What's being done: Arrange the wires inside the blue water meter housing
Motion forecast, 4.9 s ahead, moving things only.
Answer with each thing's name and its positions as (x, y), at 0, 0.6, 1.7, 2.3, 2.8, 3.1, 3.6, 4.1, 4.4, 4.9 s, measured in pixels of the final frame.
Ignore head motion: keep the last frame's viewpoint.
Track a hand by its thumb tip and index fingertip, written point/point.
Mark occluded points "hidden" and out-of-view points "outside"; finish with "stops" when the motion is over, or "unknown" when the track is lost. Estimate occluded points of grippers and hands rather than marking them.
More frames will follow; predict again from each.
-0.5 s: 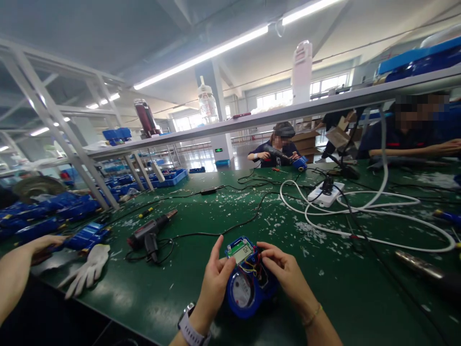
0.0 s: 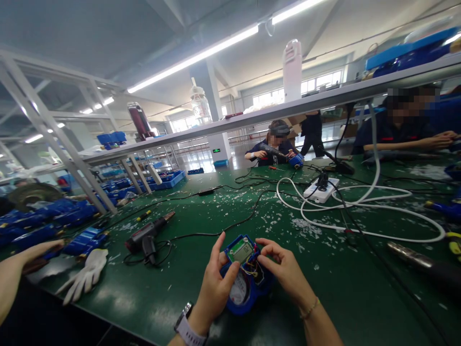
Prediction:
left hand: (238, 259)/(222, 234) (238, 262)/(224, 237) (236, 266)/(226, 239) (231, 262)/(222, 240) (231, 262)/(222, 240) (231, 263)/(222, 241) (231, 260)/(221, 239) (227, 258)/(218, 239) (227, 258)/(219, 239) (238, 267)/(226, 243)
right hand: (257, 255)/(262, 261) (260, 254)/(262, 259) (260, 258)/(255, 259) (259, 264)/(258, 267) (257, 263)/(258, 268) (258, 253)/(259, 260) (269, 245)/(269, 252) (255, 259)/(255, 270) (248, 264)/(241, 270) (247, 264)/(248, 276)

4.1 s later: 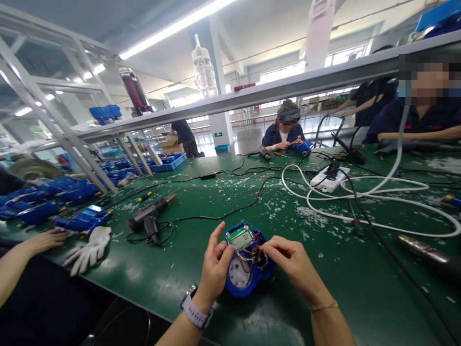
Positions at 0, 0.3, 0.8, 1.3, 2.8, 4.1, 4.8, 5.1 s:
left hand: (233, 244)/(222, 224) (233, 244)/(223, 224) (244, 253)/(230, 228) (241, 249)/(226, 224) (242, 238)/(232, 220) (253, 247)/(255, 247) (252, 251)/(251, 252) (252, 253)/(249, 255)
right hand: (263, 247)/(261, 257) (255, 251)/(246, 256) (253, 251)/(253, 262) (248, 252)/(244, 252) (255, 241)/(253, 246) (257, 246)/(258, 249) (252, 251)/(254, 255) (251, 253)/(253, 256)

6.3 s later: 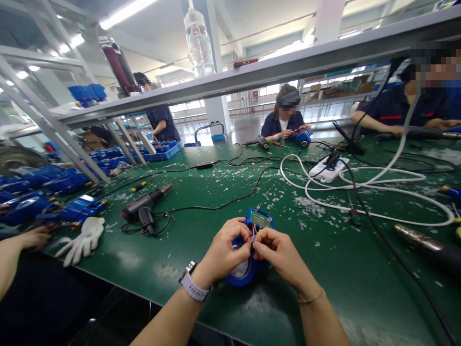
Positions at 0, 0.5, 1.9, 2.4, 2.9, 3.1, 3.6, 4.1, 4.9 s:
left hand: (251, 242)/(249, 245) (245, 236)/(242, 240) (244, 235)/(242, 238) (248, 231)/(245, 238) (245, 228)/(240, 238) (245, 229)/(240, 239) stops
right hand: (251, 243)/(255, 247) (248, 237)/(252, 241) (248, 238)/(250, 241) (247, 238)/(245, 248) (248, 238)/(249, 250) (248, 239)/(249, 251) (248, 232)/(246, 240) (251, 230)/(253, 242) (250, 230)/(251, 242)

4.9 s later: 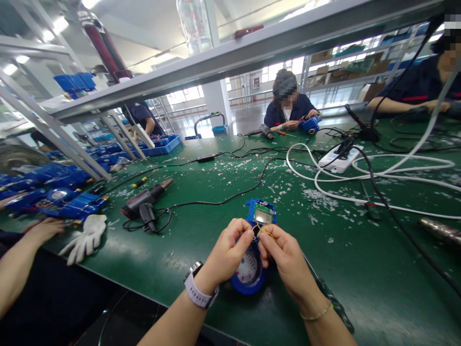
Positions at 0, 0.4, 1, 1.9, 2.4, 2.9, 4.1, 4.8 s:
left hand: (252, 230)/(250, 241) (254, 232)/(250, 241) (253, 231)/(247, 243) (252, 237)/(248, 241) (253, 233)/(247, 239) (253, 239)/(254, 240) (254, 233)/(254, 238) (259, 237)/(259, 240)
right hand: (259, 230)/(260, 242) (256, 233)/(259, 245) (256, 232)/(258, 246) (257, 231)/(257, 237) (258, 231)/(261, 242) (262, 236)/(250, 229) (268, 233)/(266, 237) (270, 232)/(269, 239)

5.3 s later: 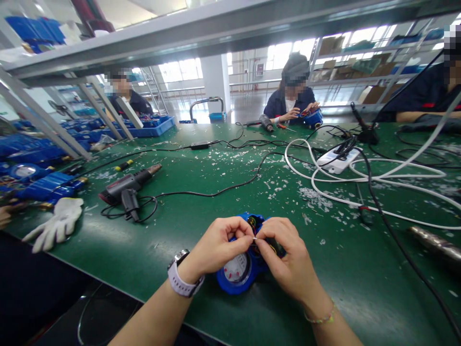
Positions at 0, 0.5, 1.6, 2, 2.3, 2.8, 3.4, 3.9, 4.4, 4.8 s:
right hand: (261, 237)/(261, 247) (260, 241)/(260, 250) (259, 240)/(258, 249) (258, 240)/(255, 247) (260, 239)/(257, 249) (261, 244)/(261, 253) (263, 247)/(261, 253) (266, 243)/(266, 251) (292, 241)/(301, 246) (293, 262)/(293, 257)

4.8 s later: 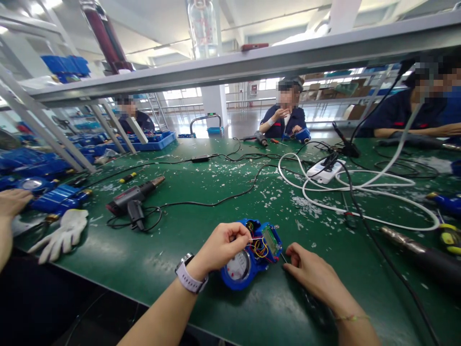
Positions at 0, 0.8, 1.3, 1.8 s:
right hand: (288, 264)/(288, 260) (257, 241)/(255, 243) stops

